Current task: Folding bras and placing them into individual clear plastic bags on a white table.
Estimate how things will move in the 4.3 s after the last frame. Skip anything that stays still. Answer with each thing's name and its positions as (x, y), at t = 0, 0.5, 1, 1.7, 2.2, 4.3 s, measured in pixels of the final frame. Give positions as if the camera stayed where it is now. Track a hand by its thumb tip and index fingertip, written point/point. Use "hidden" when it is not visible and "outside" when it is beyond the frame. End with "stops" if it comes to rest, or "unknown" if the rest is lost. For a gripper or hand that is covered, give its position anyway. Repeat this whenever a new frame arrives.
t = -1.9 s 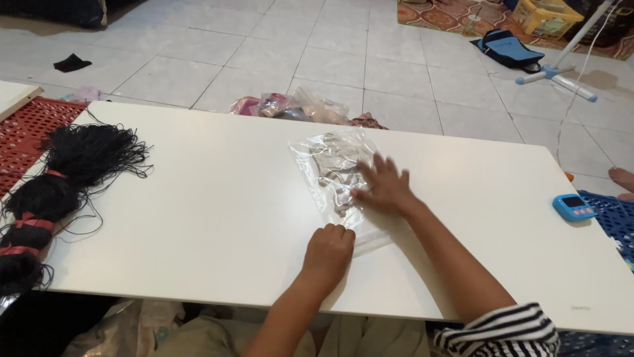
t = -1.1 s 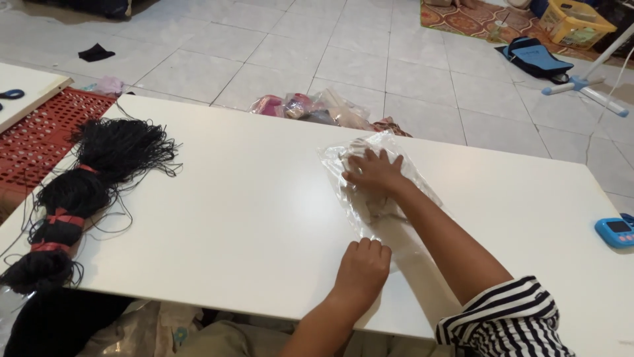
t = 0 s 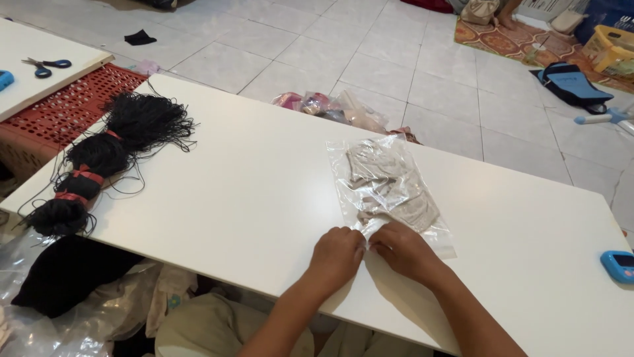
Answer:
clear bag with beige bra: (389, 190) (385, 194) (387, 193) (386, 191) (383, 193) (393, 97)
left hand: (359, 248)/(358, 248) (361, 253)/(360, 249) (360, 247)/(359, 242) (362, 246)/(362, 244) (364, 249)/(359, 246) (307, 309)/(311, 311)
right hand: (376, 249)/(373, 245) (372, 248)/(373, 249) (382, 240)/(381, 241) (374, 246)/(372, 243) (368, 243)/(371, 244) (396, 110)/(392, 106)

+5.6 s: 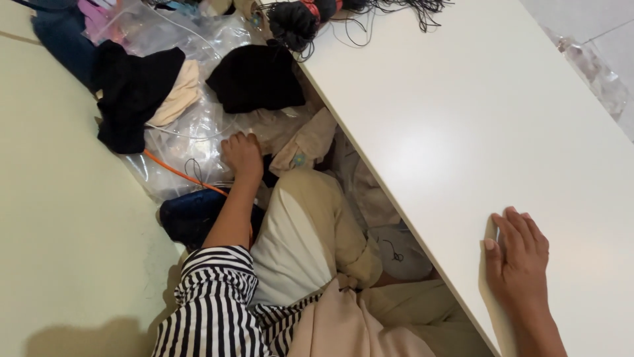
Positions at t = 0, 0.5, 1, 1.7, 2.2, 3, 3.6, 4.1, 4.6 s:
clear plastic zip bag: (253, 134) (254, 106) (417, 91) (527, 240) (523, 258) (508, 239) (515, 225) (523, 228) (556, 217)
left hand: (255, 140)/(248, 136) (210, 90)/(213, 92) (443, 134)/(445, 146) (482, 262)/(486, 254) (500, 297)/(506, 297) (529, 184)/(523, 163) (536, 141)/(547, 120) (522, 174)/(524, 154) (509, 305)/(526, 269)
right hand: (487, 239)/(495, 217) (489, 245)/(499, 221) (517, 266)/(496, 239) (630, 272)/outside (578, 262)/(589, 257) (543, 252)/(546, 233) (557, 247)/(560, 226) (567, 247)/(568, 232) (619, 310)/outside

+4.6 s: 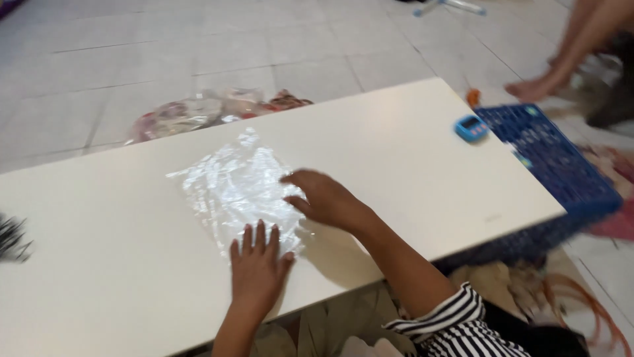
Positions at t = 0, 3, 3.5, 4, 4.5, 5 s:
clear plastic zip bag: (241, 193) (268, 234) stops
red bra: hidden hidden (566, 286) (559, 267) (526, 268) (526, 268)
pale pink satin bra: hidden (513, 294) (513, 294) (522, 275) (533, 253) (581, 266)
right hand: (290, 201)/(288, 183) (501, 315)/(507, 314) (533, 306)/(538, 302) (476, 286)/(479, 284) (540, 261)/(543, 254) (609, 273)/(595, 269)

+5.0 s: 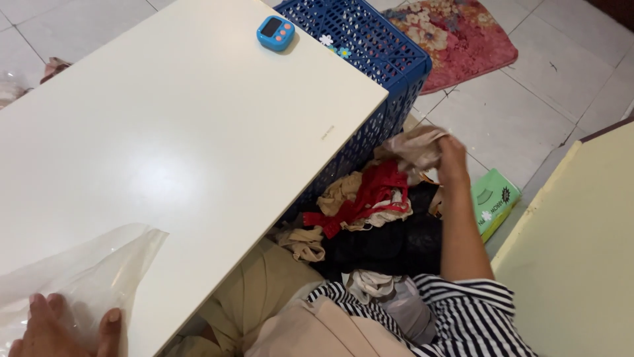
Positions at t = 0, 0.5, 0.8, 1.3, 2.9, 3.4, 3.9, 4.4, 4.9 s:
black strappy bra: hidden hidden hidden (357, 230) (287, 242) (74, 258) (153, 216) (125, 217) (61, 285)
pale pink satin bra: (416, 149) (388, 207) (354, 203) (354, 203) hidden hidden hidden hidden hidden
tan bra with straps: (303, 243) (303, 243) (290, 243) (341, 187) hidden hidden hidden hidden hidden
left hand: (115, 309)/(54, 303) (124, 321)/(66, 297) (136, 327)/(68, 293) (113, 325)/(78, 294) (138, 342)/(94, 283) (90, 274)/(108, 244) (85, 304)/(128, 262) (85, 265)/(91, 224) outside/(43, 234)
right hand: (442, 137)/(433, 137) (404, 176)/(409, 171) (309, 258)/(299, 225) (363, 204)/(367, 186) (317, 174)/(309, 160) (117, 201)/(80, 200) (168, 81)/(142, 88) (138, 116)/(103, 112) (48, 213)/(63, 201)

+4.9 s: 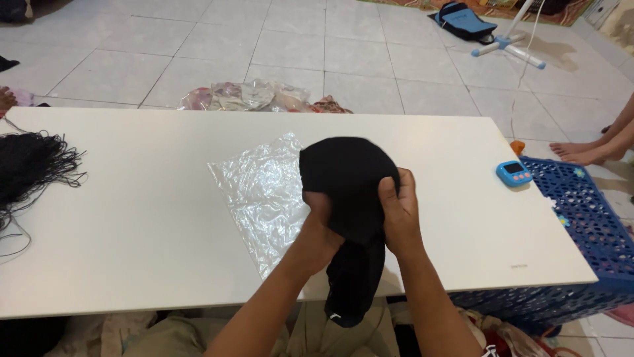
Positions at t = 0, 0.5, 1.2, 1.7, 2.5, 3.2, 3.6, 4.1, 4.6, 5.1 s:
clear plastic zip bag: (267, 198) (267, 198) (267, 198) (267, 198) (266, 190) (214, 172) (208, 166) (221, 164) (237, 157) (244, 155)
black strappy bra: (352, 213) (353, 198) (372, 172) (372, 171) (359, 170) (340, 194) (339, 202) (328, 219) (325, 208) (322, 205)
left hand: (304, 194)/(350, 182) (352, 182)/(344, 177) (341, 232)/(347, 206) (360, 215)/(333, 188) (319, 243)/(302, 216) (269, 197)/(260, 189) (264, 183)/(260, 175) (276, 168)/(271, 162) (289, 184)/(274, 155) (296, 184)/(300, 161)
right hand: (390, 177)/(381, 175) (364, 202)/(367, 181) (375, 195)/(370, 176) (372, 180)/(373, 163) (357, 159)/(363, 147) (336, 189)/(331, 169) (335, 198)/(328, 185) (319, 214)/(311, 200) (320, 194)/(317, 181) (318, 188)/(331, 161)

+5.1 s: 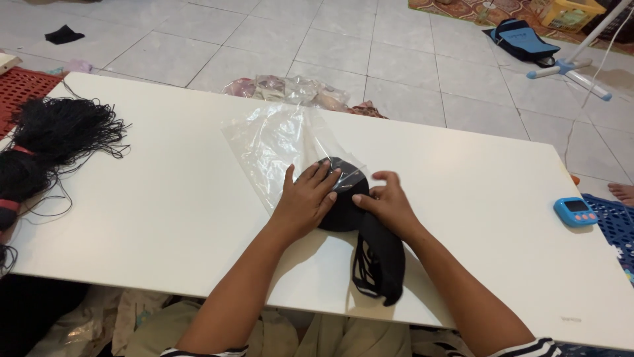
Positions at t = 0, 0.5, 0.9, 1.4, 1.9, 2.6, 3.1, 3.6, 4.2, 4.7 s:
clear plastic zip bag: (285, 157) (316, 158) (318, 148) (322, 162) (317, 161) (316, 159) (320, 155) (315, 152) (319, 154) (318, 155)
black strappy bra: (359, 220) (367, 205) (364, 201) (367, 200) (361, 198) (350, 199) (340, 187) (337, 177) (343, 167) (336, 162)
left hand: (336, 195)/(342, 171) (298, 167)/(269, 153) (327, 183)/(325, 180) (331, 190)/(332, 184) (321, 192)/(324, 183) (337, 194)/(323, 178) (339, 209)/(332, 178) (338, 197)/(324, 165) (351, 210)/(343, 189) (350, 200)/(342, 182)
right hand: (356, 202)/(372, 176) (376, 186)/(382, 170) (372, 184)/(393, 166) (388, 191)/(425, 152) (398, 187)/(408, 155) (353, 204)/(387, 169) (378, 189)/(390, 182) (358, 203)/(370, 185) (375, 175)/(394, 171) (380, 190)/(392, 164)

